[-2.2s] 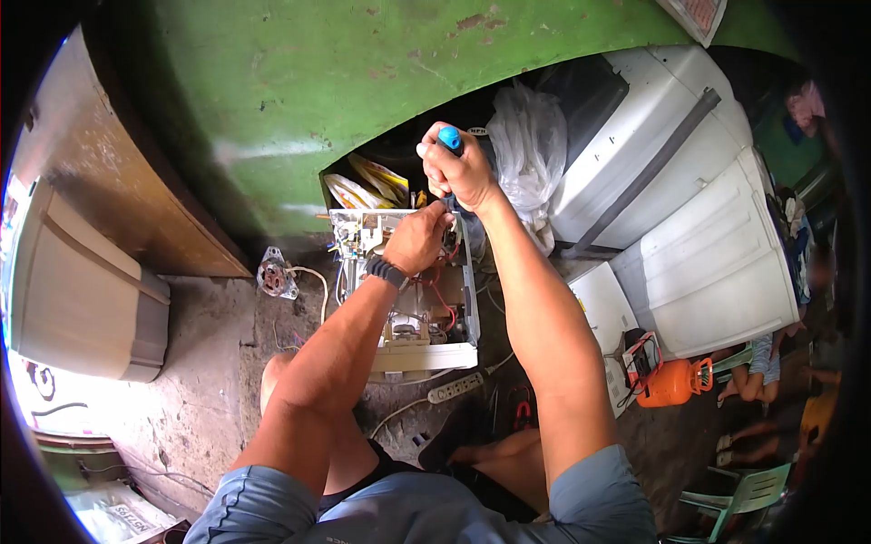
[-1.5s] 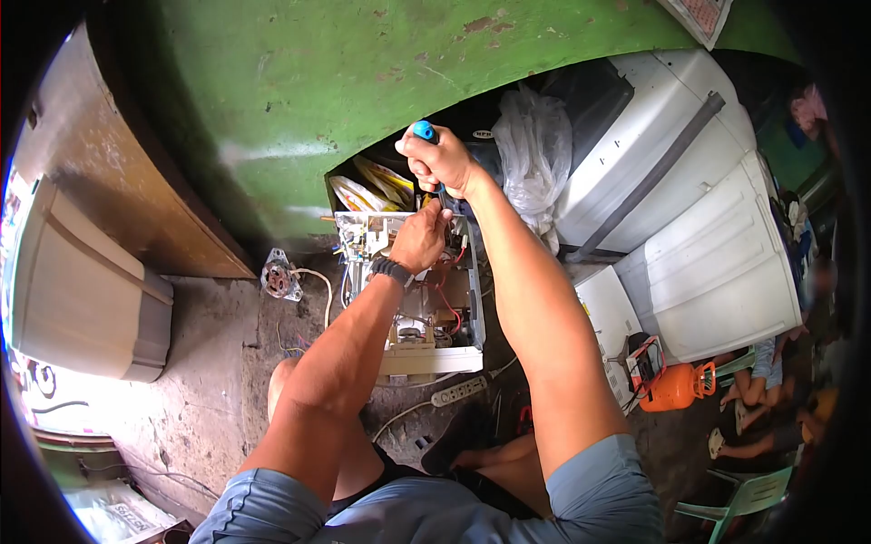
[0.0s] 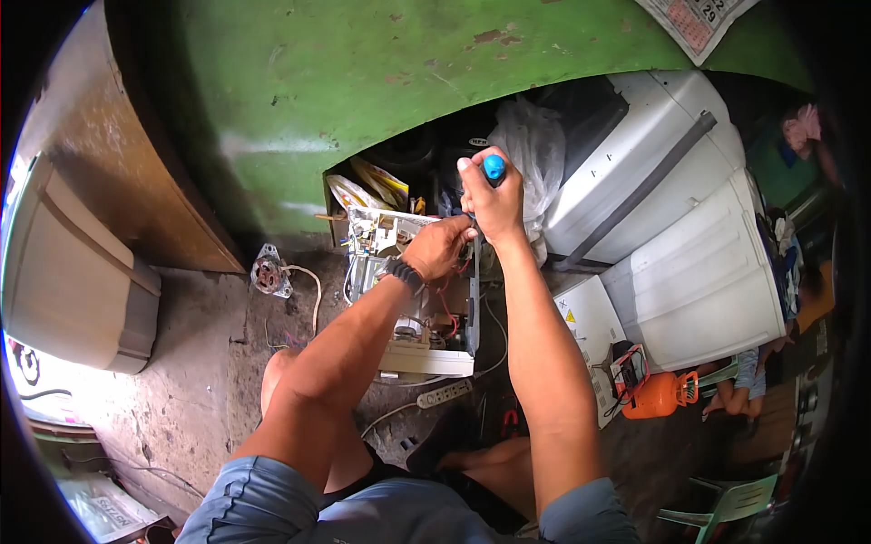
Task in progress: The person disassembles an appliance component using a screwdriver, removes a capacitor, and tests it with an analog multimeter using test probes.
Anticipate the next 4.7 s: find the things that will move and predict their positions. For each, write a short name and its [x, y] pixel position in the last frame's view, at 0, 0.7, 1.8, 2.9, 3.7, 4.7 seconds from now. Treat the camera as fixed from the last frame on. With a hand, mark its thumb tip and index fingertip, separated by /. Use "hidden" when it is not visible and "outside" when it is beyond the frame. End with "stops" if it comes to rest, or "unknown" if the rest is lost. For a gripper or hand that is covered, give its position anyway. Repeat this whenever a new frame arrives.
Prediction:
blue and black screwdriver: [490, 175] [514, 186] [506, 177] [503, 178] [508, 178] [509, 170]
right hand: [459, 159]/[469, 172] [486, 166]/[492, 178] [484, 156]/[486, 173] [476, 157]/[480, 170] [483, 159]/[487, 172] [487, 151]/[488, 167]

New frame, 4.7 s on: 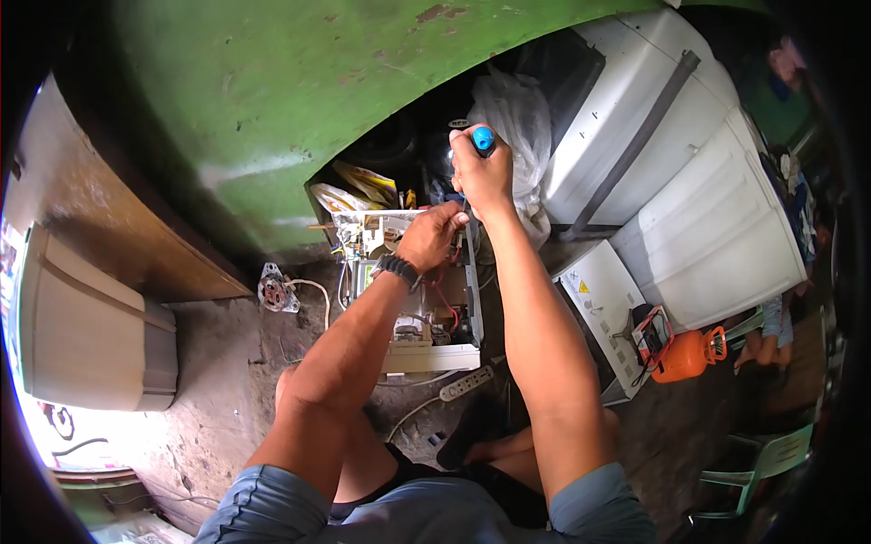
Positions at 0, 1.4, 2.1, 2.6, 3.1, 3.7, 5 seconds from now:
blue and black screwdriver: [480, 147] [478, 211] [491, 284] [480, 269] [480, 255] [469, 289] [476, 297]
left hand: [466, 216]/[463, 214] [452, 242]/[446, 239] [447, 246]/[454, 222] [440, 236]/[440, 232] stops
right hand: [452, 132]/[457, 148] [443, 202]/[454, 204] [467, 311]/[494, 267] [454, 282]/[478, 252] [457, 260]/[477, 238] [452, 305]/[465, 273] [456, 312]/[474, 287]

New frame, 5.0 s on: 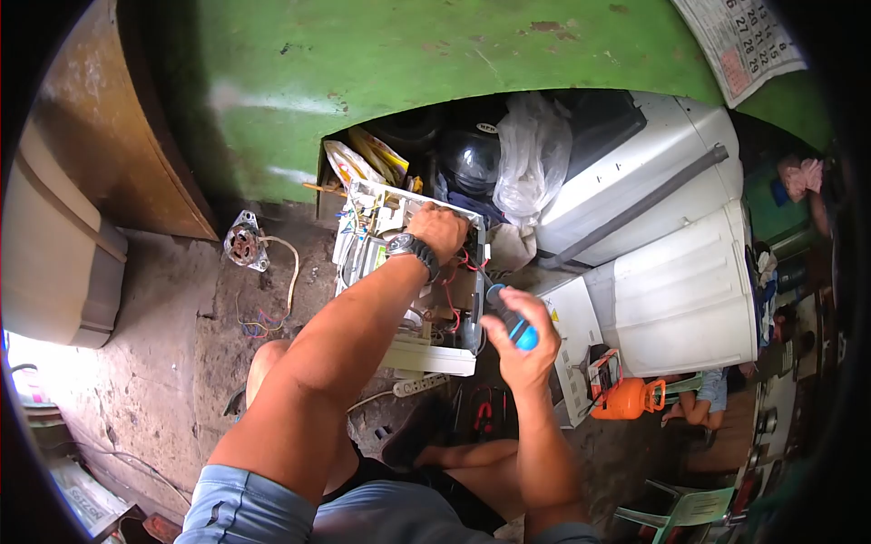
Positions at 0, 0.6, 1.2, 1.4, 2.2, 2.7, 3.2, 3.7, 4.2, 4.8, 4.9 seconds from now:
blue and black screwdriver: [506, 310] [523, 305] [524, 311] [548, 291] [558, 165] [540, 202] [476, 179] [412, 207] [433, 250] [406, 225] [365, 209]
left hand: [459, 232]/[453, 231] [449, 249]/[455, 230] [458, 237]/[457, 224] [457, 237]/[457, 224] [455, 233]/[451, 223] [474, 243]/[486, 216] [486, 236]/[495, 206] [464, 215]/[462, 209] [468, 258]/[463, 253] [451, 235]/[450, 226] [418, 218]/[424, 205]
right hand: [480, 320]/[508, 300] [500, 316]/[533, 297] [496, 313]/[530, 298] [532, 276]/[545, 275] [548, 148]/[558, 165] [519, 191]/[540, 195] [574, 310]/[636, 231] unknown

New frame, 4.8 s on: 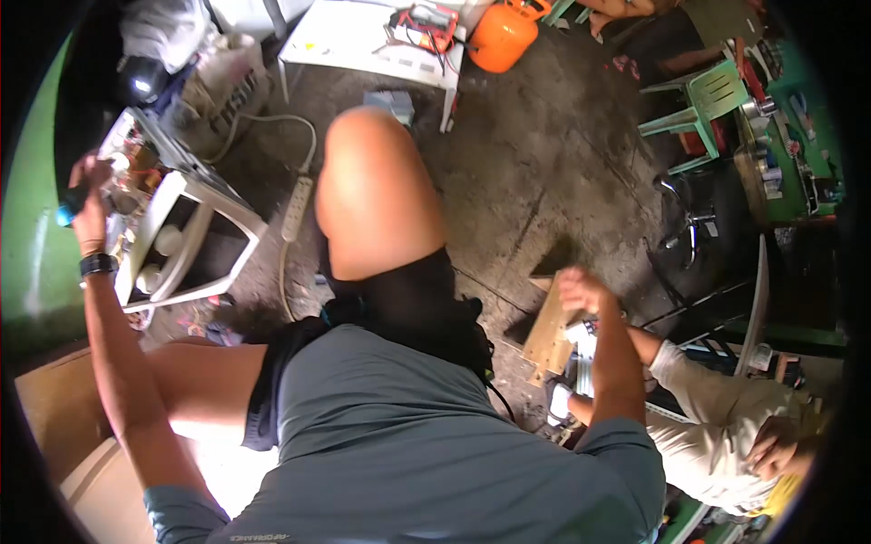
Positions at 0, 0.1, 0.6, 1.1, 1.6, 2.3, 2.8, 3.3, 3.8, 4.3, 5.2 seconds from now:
blue and black screwdriver: [74, 201] [61, 230] [54, 275] [93, 251] [107, 271] [130, 252] [135, 235] [126, 234] [130, 248] [126, 244] [145, 237]
silver capacitor with red wires: hidden hidden hidden [216, 70] [82, 181] [117, 121] [114, 146] [103, 164] [96, 190] [97, 207] [103, 200]
left hand: [90, 163]/[96, 156] [78, 187]/[83, 173] [65, 232]/[70, 214] [103, 215]/[90, 182] [100, 243]/[87, 224] [128, 247]/[118, 216] [164, 261]/[121, 192] [130, 224]/[119, 201] [117, 219]/[100, 209] [113, 204]/[92, 200] [126, 199]/[110, 200]
right hand: [565, 278]/[563, 276] [549, 327]/[551, 330] [578, 289]/[596, 295] [228, 22]/[201, 20] [76, 150]/[67, 161] [114, 85]/[106, 100] [106, 111]/[98, 132] [95, 125]/[87, 148] [90, 162]/[81, 175] [96, 191]/[88, 200] [83, 196]/[87, 185]

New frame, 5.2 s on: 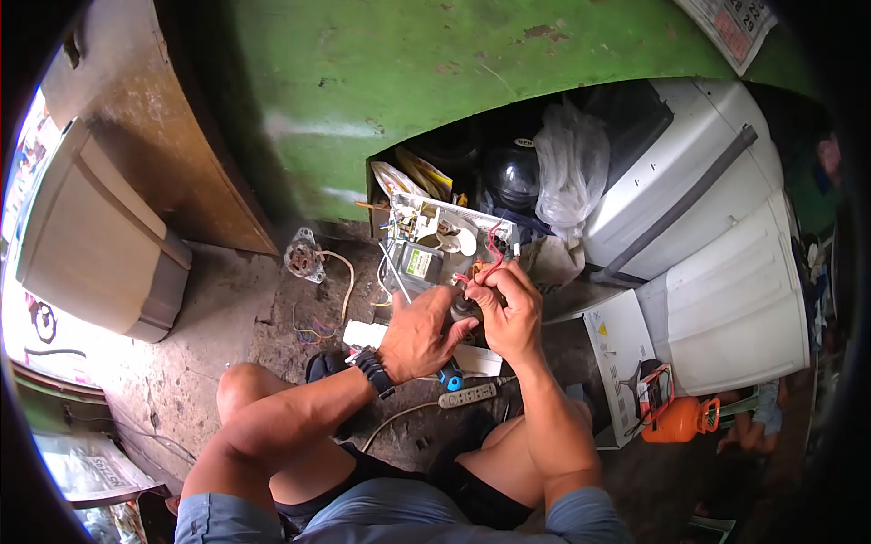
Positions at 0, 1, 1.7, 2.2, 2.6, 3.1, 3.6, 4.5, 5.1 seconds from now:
blue and black screwdriver: [446, 370] [435, 372] [539, 375] [527, 380] [454, 339] [340, 331] [332, 328] [351, 328] [365, 323]
silver capacitor with red wires: [463, 303] [438, 292] [391, 255] [408, 266] [329, 256] [251, 263] [245, 263] [261, 257] [281, 264]
left hand: [470, 327]/[455, 295] [456, 309]/[433, 267] [413, 268]/[395, 228] [430, 285]/[418, 239] [335, 272]/[334, 231] [263, 269]/[247, 239] [253, 279]/[238, 241] [272, 260]/[259, 234] [304, 285]/[276, 247]
right hand: [466, 285]/[477, 285] [437, 375]/[461, 346] [547, 409]/[555, 378] [553, 406]/[552, 370] [486, 363]/[473, 321] [364, 352]/[363, 316] [353, 353]/[344, 313] [372, 350]/[370, 316] [378, 355]/[376, 318]

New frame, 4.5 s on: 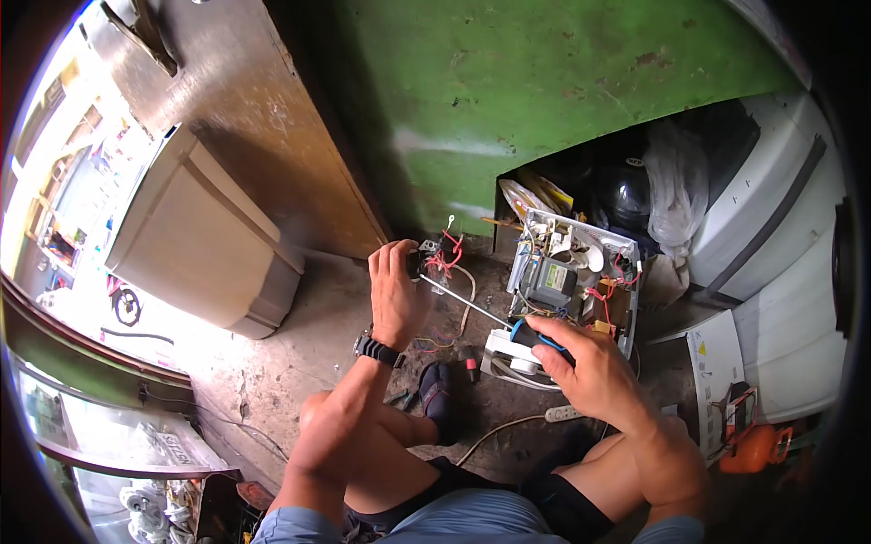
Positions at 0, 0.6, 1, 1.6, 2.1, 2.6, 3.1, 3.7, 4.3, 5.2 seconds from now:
blue and black screwdriver: [517, 330] [524, 327] [553, 357] [559, 361] [546, 366] [533, 378] [539, 372] [574, 364] [564, 370] [554, 375]
silver capacitor with red wires: [414, 264] [435, 271] [436, 276] [451, 291] [449, 293] [443, 287] [447, 285] [460, 340] [449, 334] [448, 333]
left hand: [423, 268]/[414, 242] [457, 291]/[430, 255] [463, 302]/[435, 255] [468, 310]/[455, 275] [462, 306]/[453, 280] [458, 299]/[447, 277] [462, 302]/[445, 264] [459, 316]/[473, 314] [461, 311]/[469, 299] [462, 305]/[464, 309]
right hand: [536, 350]/[534, 320] [533, 356]/[535, 323] [569, 383]/[570, 356] [576, 386]/[578, 354] [561, 394]/[564, 361] [552, 396]/[538, 380] [557, 392]/[553, 372] [602, 369]/[583, 360] [581, 388]/[577, 359] [568, 397]/[568, 366]

